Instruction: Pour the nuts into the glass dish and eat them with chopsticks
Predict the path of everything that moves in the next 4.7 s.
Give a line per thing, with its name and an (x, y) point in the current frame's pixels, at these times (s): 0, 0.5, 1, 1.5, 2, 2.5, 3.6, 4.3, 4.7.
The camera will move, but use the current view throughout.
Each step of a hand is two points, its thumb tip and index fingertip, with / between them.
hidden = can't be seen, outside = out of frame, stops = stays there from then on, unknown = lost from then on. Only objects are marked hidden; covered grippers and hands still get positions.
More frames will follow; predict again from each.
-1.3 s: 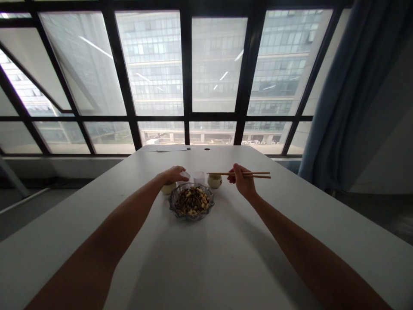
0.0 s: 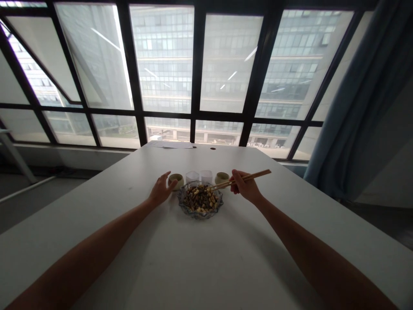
wooden chopsticks: (240, 179) (237, 181) (238, 182) (194, 182) (221, 185) (231, 208) (231, 206) (233, 208) (235, 197)
left hand: (175, 180)/(171, 172) (178, 187)/(176, 173) stops
right hand: (232, 170)/(230, 181) (231, 171)/(229, 181) (233, 170)/(230, 181) (197, 182)/(202, 189) (211, 174)/(211, 186) (222, 198)/(219, 208) (223, 195)/(220, 204) (221, 197)/(219, 207) (227, 182)/(229, 199)

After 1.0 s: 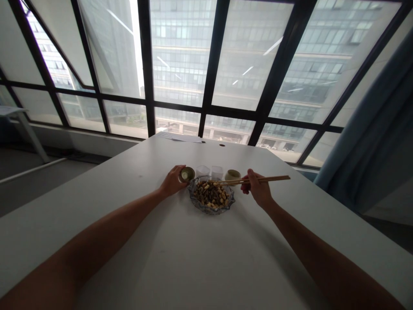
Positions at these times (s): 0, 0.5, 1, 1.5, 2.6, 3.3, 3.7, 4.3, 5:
wooden chopsticks: (252, 181) (209, 176) (236, 182) (245, 206) (244, 204) (246, 207) (249, 195) (256, 195) (249, 197)
right hand: (249, 168)/(243, 179) (213, 177)/(215, 185) (227, 170)/(224, 182) (237, 195)/(231, 205) (237, 193)/(231, 201) (235, 194)/(230, 204) (243, 180)/(241, 198) (247, 182)/(241, 193) (234, 189)/(237, 201)

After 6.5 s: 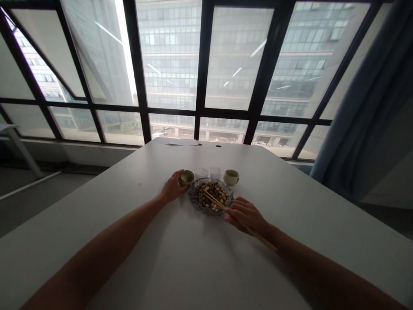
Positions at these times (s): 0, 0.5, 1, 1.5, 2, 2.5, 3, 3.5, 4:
wooden chopsticks: (237, 219) (239, 213) (242, 212) (246, 203) (248, 200) (249, 198) (255, 194) (256, 194) (241, 182)
small clear plastic cup: (201, 173) (201, 173) (201, 173) (201, 173) (201, 173) (201, 173) (204, 168) (204, 167) (213, 168)
left hand: (188, 185)/(184, 171) (188, 185)/(184, 170) (188, 184)/(184, 171) (187, 185)/(184, 171) (188, 185)/(182, 172) (192, 174)/(182, 168) (203, 174)/(207, 160) (203, 173)/(206, 158) (210, 176)/(217, 160)
right hand: (225, 218)/(223, 216) (231, 206)/(229, 210) (231, 202)/(236, 214) (241, 192)/(236, 203) (249, 187)/(239, 196) (249, 187)/(238, 197) (255, 183)/(244, 192) (256, 183)/(245, 191) (236, 174)/(232, 181)

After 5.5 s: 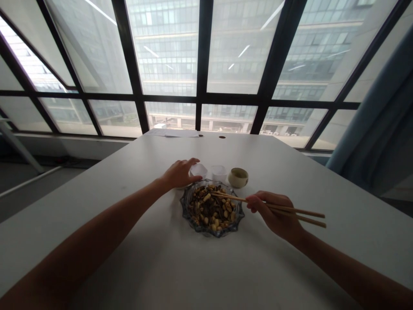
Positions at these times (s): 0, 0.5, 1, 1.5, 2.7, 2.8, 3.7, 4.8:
wooden chopsticks: (268, 207) (271, 206) (265, 198) (262, 198) (258, 199) (258, 199) (264, 207) (259, 202)
right hand: (249, 197)/(248, 208) (257, 193)/(251, 200) (264, 185)/(255, 194) (262, 185)/(256, 196) (255, 184)/(251, 196) (255, 184)/(251, 196) (268, 195)/(257, 204) (261, 190)/(249, 198)

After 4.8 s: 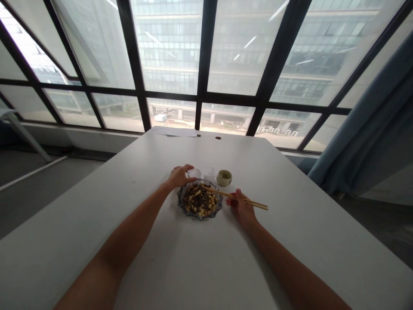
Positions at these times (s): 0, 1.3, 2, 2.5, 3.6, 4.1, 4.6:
wooden chopsticks: (236, 198) (237, 199) (237, 200) (238, 200) (237, 207) stops
right hand: (237, 190)/(230, 195) (236, 191)/(230, 196) (237, 191)/(230, 196) (237, 193)/(231, 197) (234, 199)/(227, 202) stops

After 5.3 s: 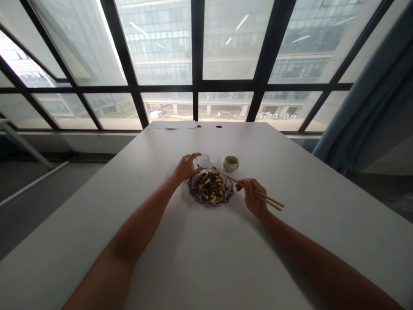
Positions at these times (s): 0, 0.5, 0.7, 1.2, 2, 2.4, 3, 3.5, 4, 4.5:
wooden chopsticks: (248, 188) (249, 181) (247, 178) (233, 167) (257, 174) (255, 177) (260, 180) (255, 185) (258, 182) (251, 179)
left hand: (200, 168)/(201, 155) (202, 169)/(204, 156) (202, 170)/(203, 156) (202, 170)/(201, 158) (199, 167)/(196, 158) (192, 169)/(185, 159) stops
right hand: (246, 180)/(239, 183) (253, 172)/(243, 179) (246, 169)/(238, 175) (226, 160)/(223, 167) (243, 166)/(241, 179) (242, 169)/(239, 181) (250, 171)/(245, 184) (241, 180)/(243, 191) (245, 174)/(243, 185) (249, 167)/(243, 178)

